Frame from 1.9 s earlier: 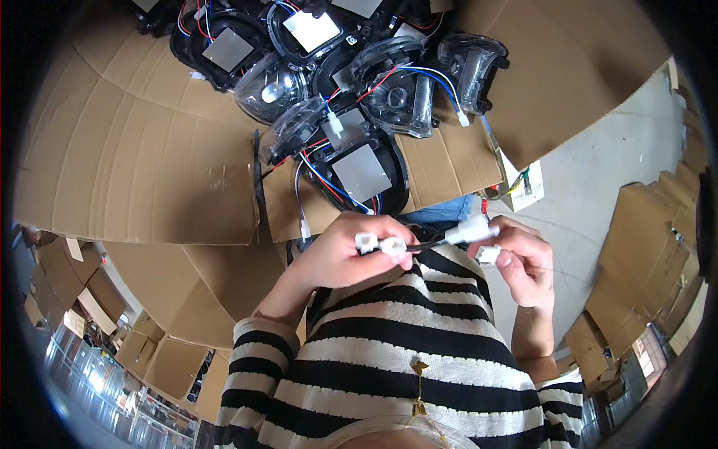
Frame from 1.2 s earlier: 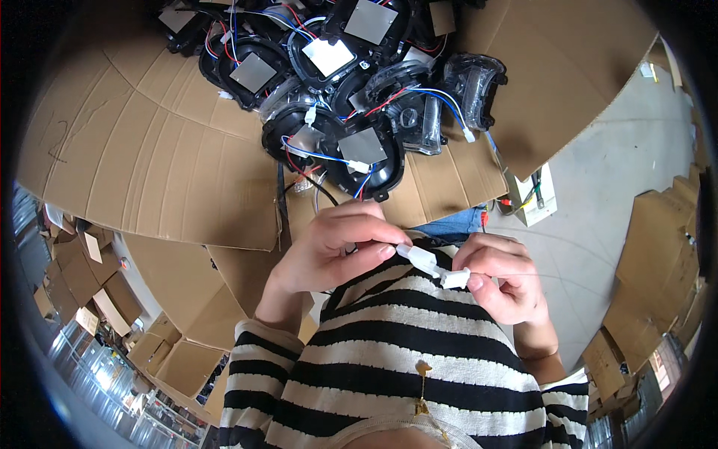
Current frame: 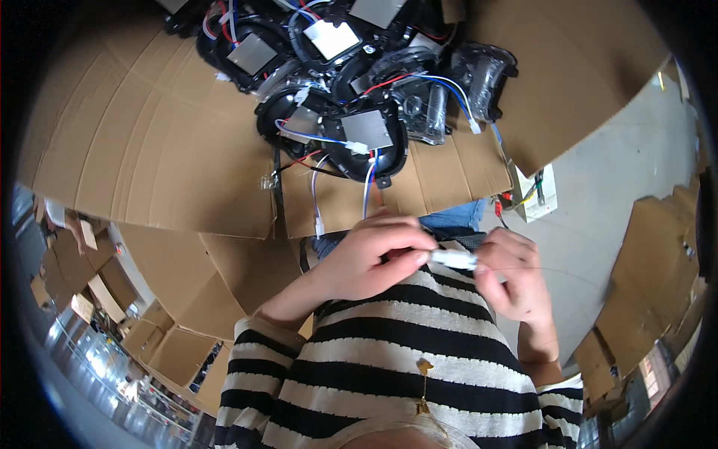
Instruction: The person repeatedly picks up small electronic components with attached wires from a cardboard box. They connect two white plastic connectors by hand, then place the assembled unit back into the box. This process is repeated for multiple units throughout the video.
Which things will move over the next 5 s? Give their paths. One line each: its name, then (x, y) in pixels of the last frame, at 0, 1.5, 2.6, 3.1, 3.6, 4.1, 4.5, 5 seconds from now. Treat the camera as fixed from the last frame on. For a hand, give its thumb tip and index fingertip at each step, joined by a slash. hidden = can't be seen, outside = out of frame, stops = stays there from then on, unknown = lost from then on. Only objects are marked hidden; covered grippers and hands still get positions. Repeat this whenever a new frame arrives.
white test connector with lead: (462, 260) (522, 195) (413, 239) (402, 236) (415, 240) (417, 244) (408, 248) (463, 232)
black headlamp with wires: (366, 137) (129, 272) hidden hidden hidden hidden hidden hidden
black headlamp with wires: (294, 121) (294, 121) (294, 121) (301, 126) (312, 127) (311, 128) (313, 126) (250, 155)
left hand: (422, 258)/(431, 253) (68, 380)/(68, 373) (339, 191)/(337, 189) (360, 232)/(370, 231) (364, 239)/(369, 246) (367, 245)/(370, 251) (378, 249)/(380, 252) (172, 299)/(178, 297)
right hand: (475, 271)/(483, 269) (533, 202)/(523, 216) (429, 245)/(432, 246) (415, 241)/(418, 244) (428, 247)/(430, 246) (431, 252)/(433, 251) (426, 254)/(430, 252) (475, 238)/(475, 242)

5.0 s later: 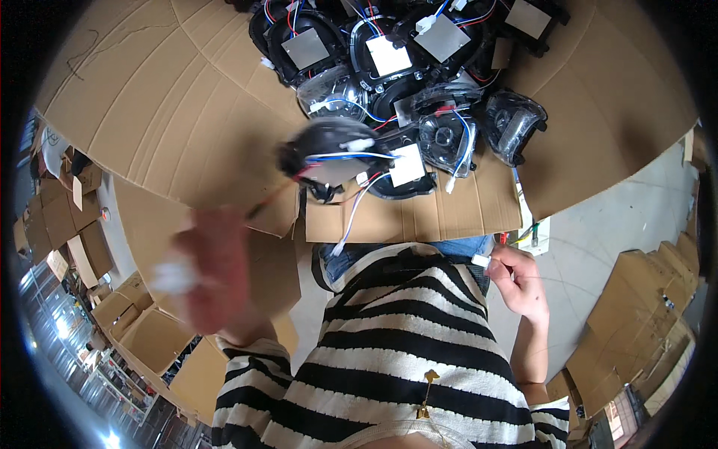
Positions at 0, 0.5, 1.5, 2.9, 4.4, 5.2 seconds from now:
white test connector with lead: (481, 260) (464, 260) (447, 255) (452, 269) (439, 267) (489, 278)
black headlamp with wires: (331, 155) (169, 251) (200, 240) stops
black headlamp with wires: (404, 166) (404, 166) (404, 166) (404, 166) (408, 203) (387, 177)
left hand: (201, 291)/(205, 289) (97, 303)/(98, 298) unknown
right hand: (491, 267)/(490, 271) (480, 265)/(479, 269) (463, 261)/(462, 264) (468, 273)/(468, 273) (462, 278)/(468, 274) (504, 283)/(506, 284)

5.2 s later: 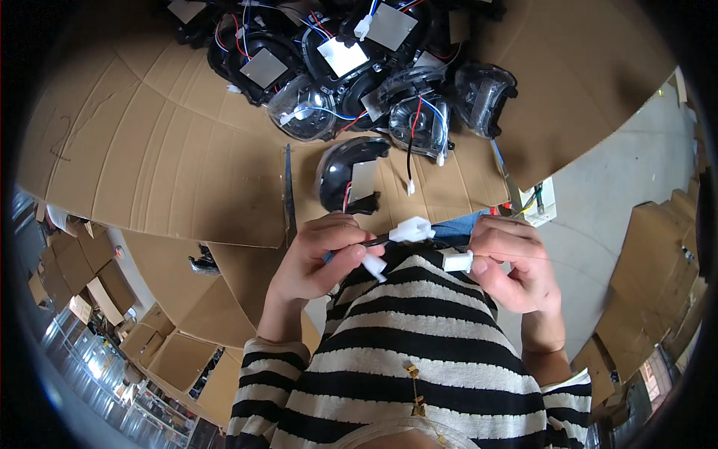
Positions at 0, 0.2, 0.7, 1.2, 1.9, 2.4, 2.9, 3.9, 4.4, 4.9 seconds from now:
white test connector with lead: (457, 262) (456, 262) (440, 273) (477, 265) (459, 262) (466, 246) (467, 242) (466, 224) (483, 233) (465, 256)
black headlamp with wires: (352, 176) (381, 184) (358, 187) (151, 299) hidden hidden hidden hidden hidden hidden
black headlamp with wires: (406, 88) (406, 88) (406, 88) (406, 88) (406, 88) (420, 102) (429, 122) (426, 122) (416, 121) (407, 121)
left hand: (362, 251)/(372, 244) (367, 266)/(369, 263) (371, 278)/(370, 280) (103, 374)/(100, 369) (413, 221)/(420, 207) (429, 208)/(427, 211) (430, 214)/(434, 220) (436, 212)/(439, 219) (419, 215)/(429, 210) (411, 221)/(414, 216)
right hand: (473, 266)/(476, 266) (474, 265)/(475, 265) (461, 280)/(469, 275) (491, 267)/(492, 269) (477, 268)/(479, 269) (480, 254)/(478, 257) (477, 250)/(477, 251) (476, 232)/(477, 233) (491, 243)/(486, 240) (479, 260)/(479, 255)

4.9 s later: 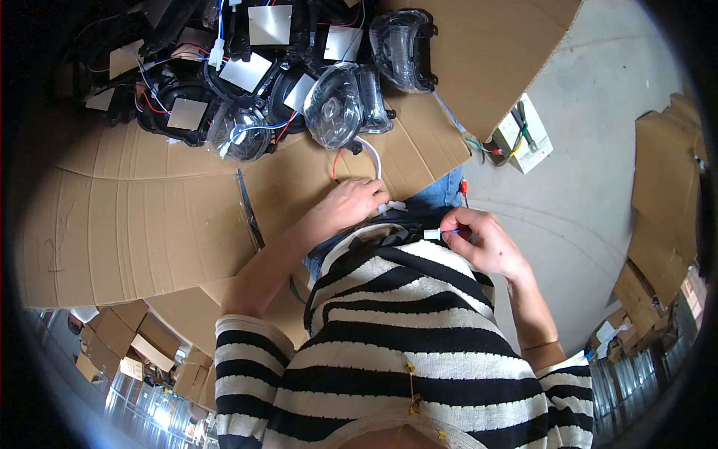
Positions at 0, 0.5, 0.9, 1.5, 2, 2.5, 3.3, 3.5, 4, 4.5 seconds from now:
white test connector with lead: (432, 235) (418, 216) (427, 213) (407, 204) (405, 206) (427, 199) (408, 228) (398, 229) (408, 230) (397, 236)
black headlamp with wires: (334, 106) (334, 107) (334, 107) (324, 120) (319, 129) (290, 147) hidden hidden hidden hidden
black headlamp with wires: (295, 94) (295, 94) (295, 94) (295, 94) (295, 94) (295, 94) (295, 94) (295, 94) (301, 96) (254, 126)
left hand: (378, 205)/(380, 199) (381, 182)/(387, 186) (385, 209)/(391, 201) (378, 197)/(389, 194) (382, 197)/(392, 196) (280, 230)/(284, 217) (178, 306)/(177, 303) (257, 205)/(261, 189) (292, 103)/(291, 102) (302, 143)/(290, 124)
right hand: (450, 236)/(449, 230) (435, 217)/(433, 211) (442, 216)/(441, 212) (423, 205)/(424, 201) (422, 206)/(426, 204) (439, 203)/(441, 202) (421, 228)/(424, 223) (415, 228)/(418, 223) (424, 231)/(425, 226) (414, 236)/(415, 230)

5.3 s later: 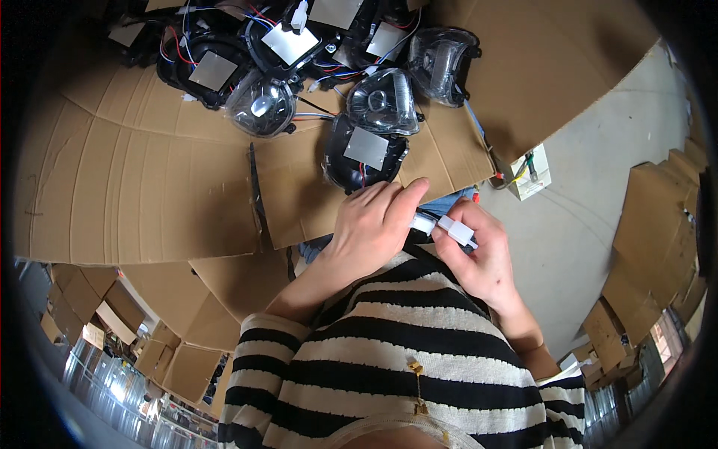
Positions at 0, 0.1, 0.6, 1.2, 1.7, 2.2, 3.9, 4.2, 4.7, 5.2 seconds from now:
white test connector with lead: (423, 223) (428, 222) (470, 229) (476, 253) (469, 246) (439, 237) hidden hidden (539, 309) (406, 228)
black headlamp with wires: (365, 152) (363, 155) (350, 159) (365, 158) (368, 160) (372, 161) hidden hidden hidden hidden
black headlamp with wires: (260, 104) (260, 104) (260, 104) (260, 104) (260, 104) (260, 104) (260, 104) (260, 104) (260, 104) (312, 148)
left hand: (403, 214)/(425, 179) (408, 212)/(429, 179) (423, 218)/(435, 188) (407, 225)/(414, 222) (399, 225)/(395, 237) (403, 232)/(394, 247) (326, 128)/(327, 119) (313, 132)/(312, 126) (327, 127)/(325, 125) (354, 199)/(359, 205)
right hand: (439, 234)/(446, 229) (440, 231)/(450, 229) (477, 233)/(480, 233) (486, 258)/(491, 251) (485, 245)/(487, 239) (463, 237)/(467, 234) (615, 423)/(625, 428) (620, 413)/(628, 404) (542, 305)/(532, 297) (422, 227)/(422, 226)

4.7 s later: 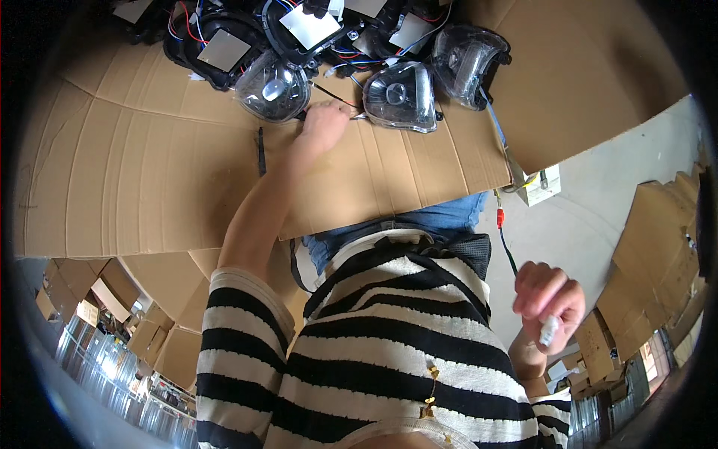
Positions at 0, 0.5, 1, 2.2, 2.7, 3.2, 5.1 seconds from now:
white test connector with lead: (549, 331) (419, 230) (411, 230) (440, 242) (416, 246) (443, 250) (426, 250)
black headlamp with wires: (273, 88) (327, 140) (357, 161) (357, 155) (363, 162) (364, 163) (164, 297)
left hand: (341, 116)/(338, 113) (367, 196)/(371, 201) (375, 228)/(372, 241) (369, 227)/(376, 218) (399, 252)/(403, 252) (397, 237)/(403, 236) (91, 381)/(89, 372)
right hand: (553, 328)/(543, 318) (435, 231)/(435, 230) (427, 232)/(428, 226) (451, 245)/(449, 242) (429, 249)/(428, 243) (454, 250)/(456, 246) (444, 253)/(445, 255)

